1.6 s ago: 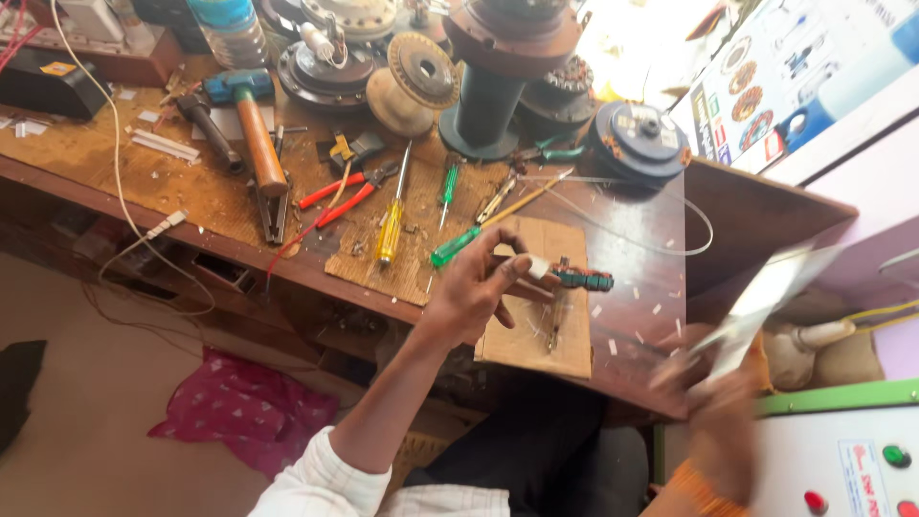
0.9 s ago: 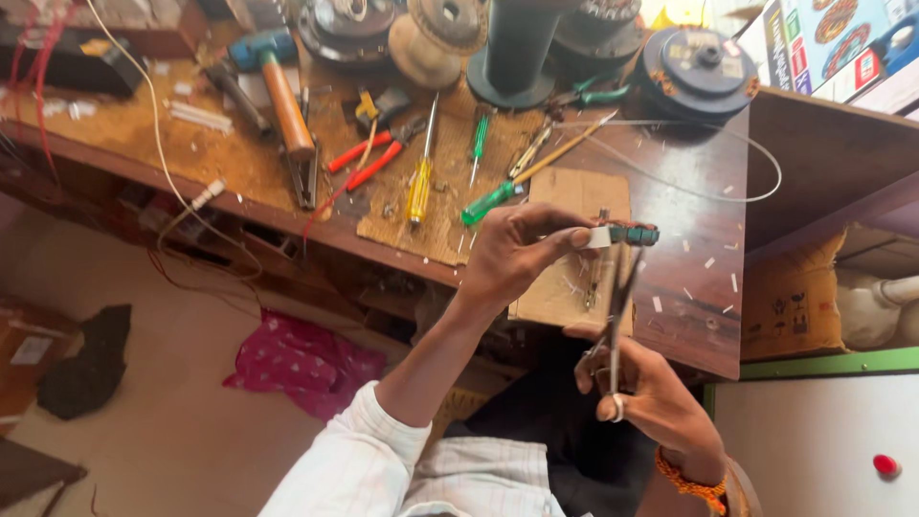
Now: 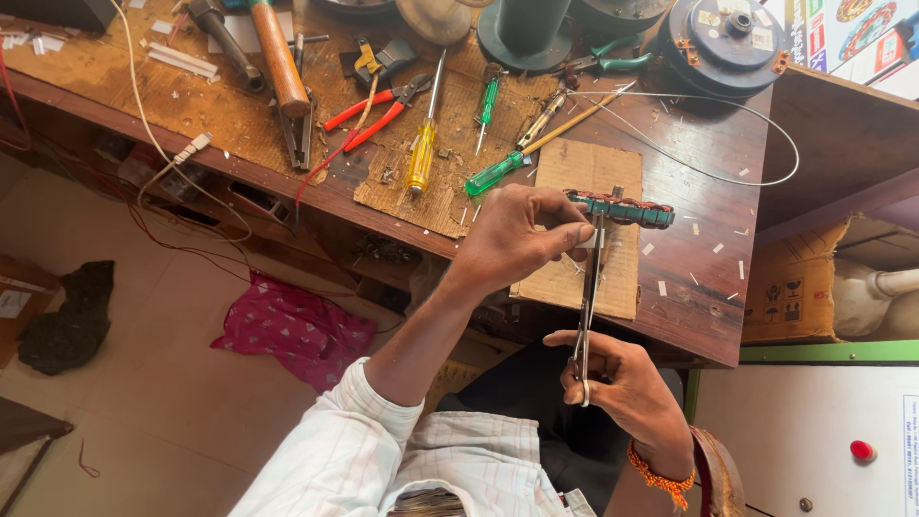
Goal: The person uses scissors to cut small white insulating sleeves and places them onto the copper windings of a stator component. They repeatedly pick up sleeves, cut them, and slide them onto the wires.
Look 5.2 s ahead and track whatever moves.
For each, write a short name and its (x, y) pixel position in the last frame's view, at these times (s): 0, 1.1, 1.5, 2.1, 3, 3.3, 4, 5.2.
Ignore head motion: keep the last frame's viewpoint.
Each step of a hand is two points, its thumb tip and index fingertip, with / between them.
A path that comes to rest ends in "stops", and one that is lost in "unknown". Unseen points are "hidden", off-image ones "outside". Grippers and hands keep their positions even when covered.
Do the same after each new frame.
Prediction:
steel scissors: (589, 304) (672, 254) (680, 234) stops
small white insulating sleeve: (590, 237) (588, 300) (571, 306) (558, 309) (562, 277) (571, 297) (560, 286) (556, 311)
left hand: (587, 230)/(586, 227) (578, 296)/(586, 280) (561, 308)/(562, 302) (548, 306)/(552, 303) (511, 230)/(510, 209) outside (547, 288)/(551, 276) (554, 310)/(553, 307)
right hand: (558, 394)/(549, 344) (690, 294)/(693, 273) (569, 318)/(579, 294) (561, 318)/(568, 306) (573, 268)/(576, 262) (583, 297)/(575, 294) (581, 290)/(589, 269) (556, 318)/(567, 308)

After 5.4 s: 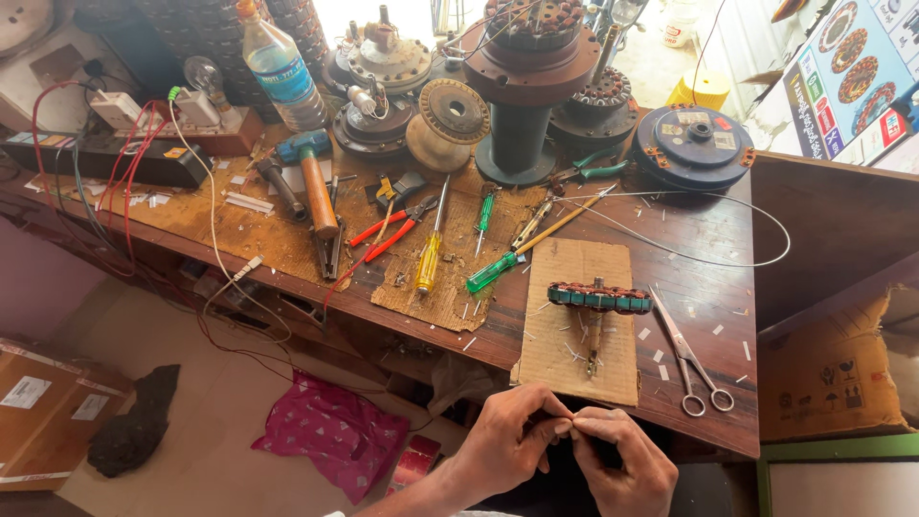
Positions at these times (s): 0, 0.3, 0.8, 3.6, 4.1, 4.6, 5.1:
green stator with copper windings and shaft: (599, 297) (599, 297) (599, 297) (599, 297) (599, 297) (620, 301) (605, 309)
small white insulating sleeve: (570, 424) (564, 412) (549, 415) hidden (743, 458) (680, 363) (667, 356)
left hand: (568, 426)/(565, 422) (555, 413)/(555, 404) (548, 410)/(545, 395) unknown
right hand: (576, 430)/(584, 421) (574, 411)/(570, 400) (552, 413)/(556, 400) (579, 439)/(570, 433) (751, 465)/(740, 452) (689, 358)/(697, 360) (670, 349)/(678, 355)

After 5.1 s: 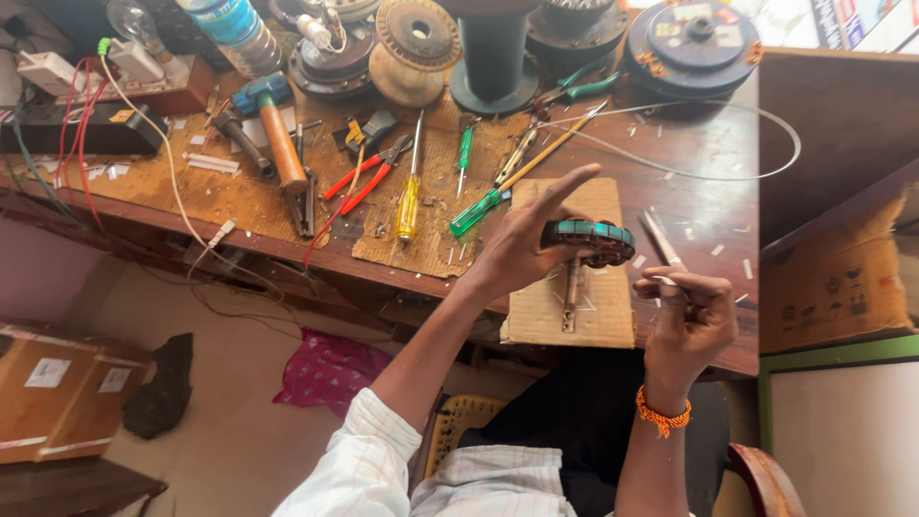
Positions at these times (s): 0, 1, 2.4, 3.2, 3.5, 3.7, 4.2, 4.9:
green stator with copper windings and shaft: (586, 240) (593, 242) (596, 254) (599, 261) (608, 261) (611, 255) (618, 254) (620, 247)
small white insulating sleeve: (662, 280) (647, 262) (606, 294) (620, 309) (639, 280) (643, 266) (640, 265) (630, 257)
left hand: (589, 255)/(594, 169) (600, 261)/(584, 185) (599, 276)/(620, 233) (601, 283)/(619, 253) (617, 279)/(628, 247) (626, 278)/(630, 243) (633, 276)/(637, 242) (631, 275)/(642, 230)
right hand: (665, 273)/(673, 278) (651, 263)/(657, 262) (612, 288)/(621, 290) (622, 298)/(635, 300) (641, 280)/(653, 281) (651, 264)/(661, 265) (654, 271)/(655, 260) (647, 262)/(644, 250)

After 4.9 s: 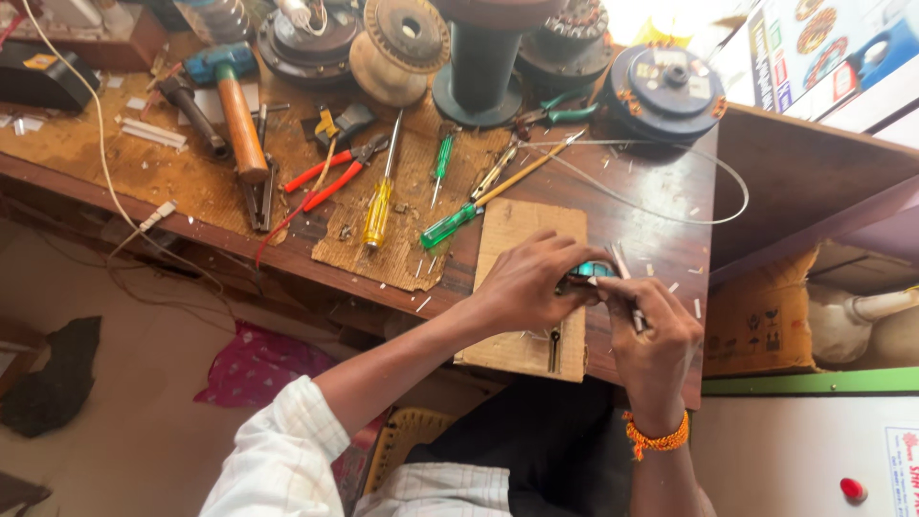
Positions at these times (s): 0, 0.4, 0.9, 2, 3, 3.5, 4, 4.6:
green stator with copper windings and shaft: (586, 273) (566, 285) (570, 297) (599, 283) (552, 312) (556, 327) (563, 325) (539, 316)
small white insulating sleeve: (592, 281) (588, 294) (585, 310) hidden (551, 328) hidden hidden hidden
left hand: (589, 298)/(604, 256) (576, 299)/(589, 272) (571, 314)/(589, 286) (605, 303)/(610, 277) (550, 324)/(540, 287) (555, 344)/(548, 312) (558, 354)/(557, 319) (533, 346)/(540, 306)
right hand: (607, 288)/(606, 277) (604, 297)/(601, 288) (599, 314)/(599, 308) (619, 303)/(616, 292) (552, 326)/(574, 296) (564, 336)/(582, 318) (560, 344)/(579, 312) (558, 337)/(567, 301)

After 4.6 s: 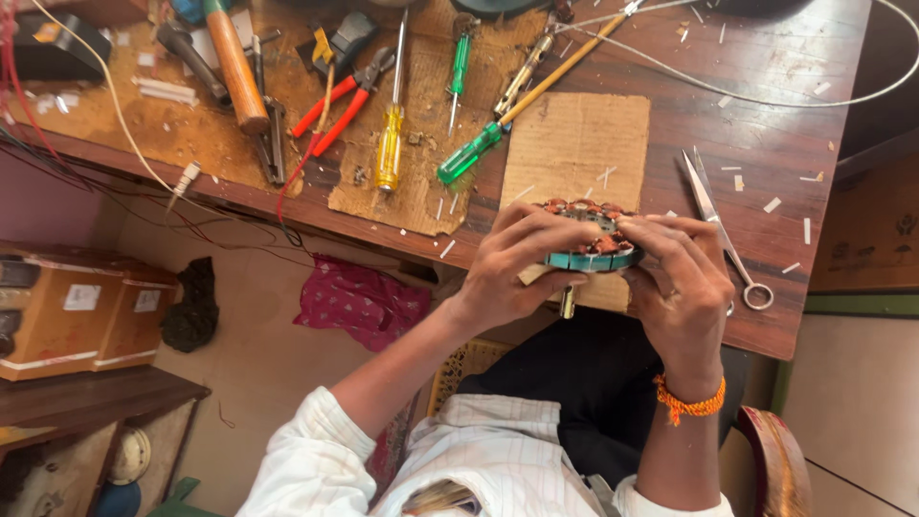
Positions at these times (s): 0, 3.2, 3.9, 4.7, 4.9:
steel scissors: (714, 227) (714, 227) (761, 368) (618, 378) (608, 379)
green stator with copper windings and shaft: (589, 244) (598, 155) stops
small white insulating sleeve: hidden (124, 144) (466, 201) (619, 302) (615, 299)
left hand: (585, 277)/(589, 232) (132, 137)/(113, 129) (463, 209)/(467, 184) (620, 294)/(620, 291) (617, 289)/(617, 288)
right hand: (617, 264)/(627, 221) (755, 254)/(784, 215) (757, 348)/(787, 306) (587, 448)/(581, 389) (590, 449)/(582, 390)

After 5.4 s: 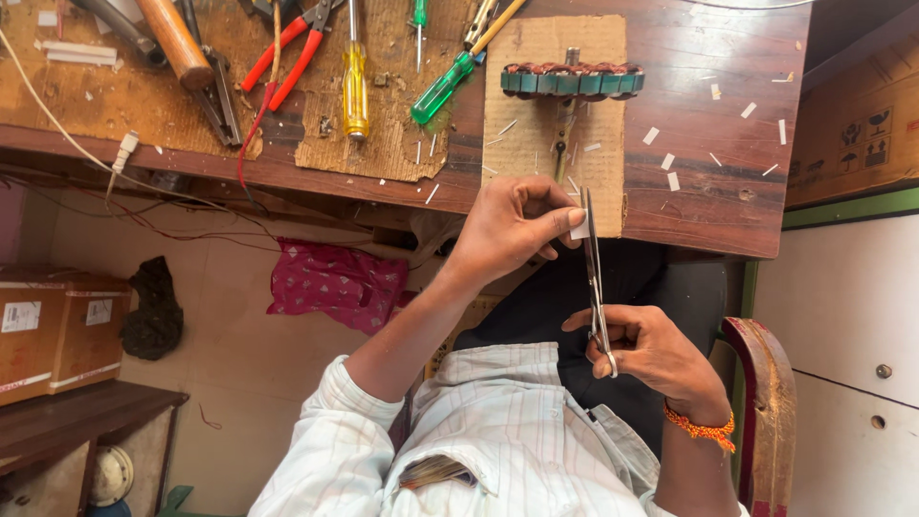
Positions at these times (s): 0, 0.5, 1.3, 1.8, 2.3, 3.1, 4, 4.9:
steel scissors: (595, 280) (591, 274) (719, 272) (680, 258) (698, 265) (720, 253) (586, 286) (601, 284)
small white insulating sleeve: (580, 225) (580, 220) (583, 283) hidden hidden hidden (574, 228) (574, 212)
left hand: (581, 213)/(579, 215) (576, 207)/(574, 209) (583, 287)/(608, 229) (597, 306)/(622, 283) (605, 301)/(622, 278) (604, 276)/(612, 258) (569, 219)/(572, 211) (567, 195)/(572, 193)
right hand: (587, 374)/(572, 331) (579, 365)/(566, 328) (620, 334)/(619, 273) (605, 301)/(610, 270) (615, 288)/(631, 249) (614, 277)/(631, 262) (568, 386)/(549, 322) (587, 365)/(580, 332)

